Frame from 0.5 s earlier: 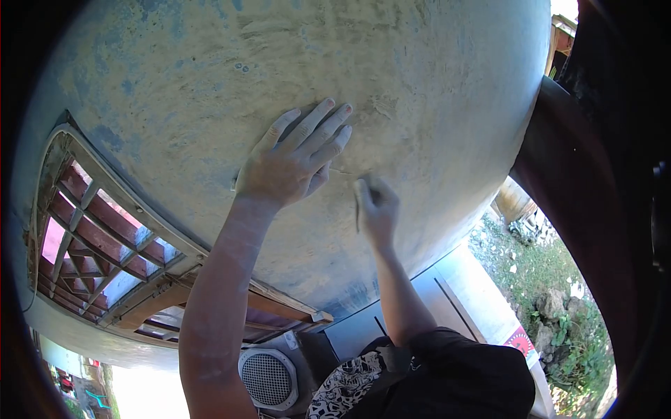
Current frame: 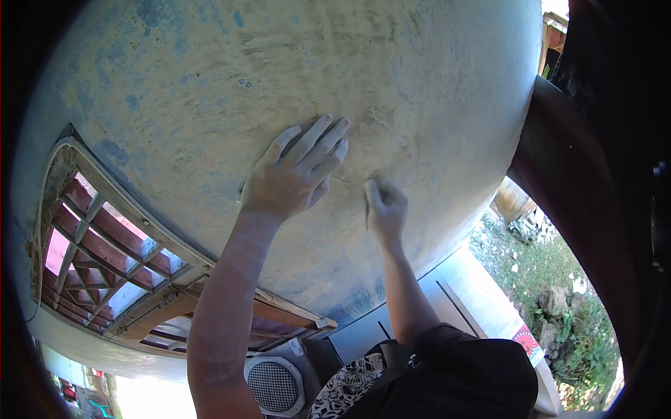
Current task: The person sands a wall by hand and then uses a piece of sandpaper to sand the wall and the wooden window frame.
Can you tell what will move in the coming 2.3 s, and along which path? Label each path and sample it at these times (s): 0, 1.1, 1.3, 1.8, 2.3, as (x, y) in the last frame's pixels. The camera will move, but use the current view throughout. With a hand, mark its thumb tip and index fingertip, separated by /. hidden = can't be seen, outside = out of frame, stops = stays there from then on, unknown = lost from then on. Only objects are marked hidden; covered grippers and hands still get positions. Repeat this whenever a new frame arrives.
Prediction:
small folded piece of sandpaper: (375, 185) (390, 174) (384, 179) stops
right hand: (370, 181)/(369, 190) (378, 173)/(380, 178) stops

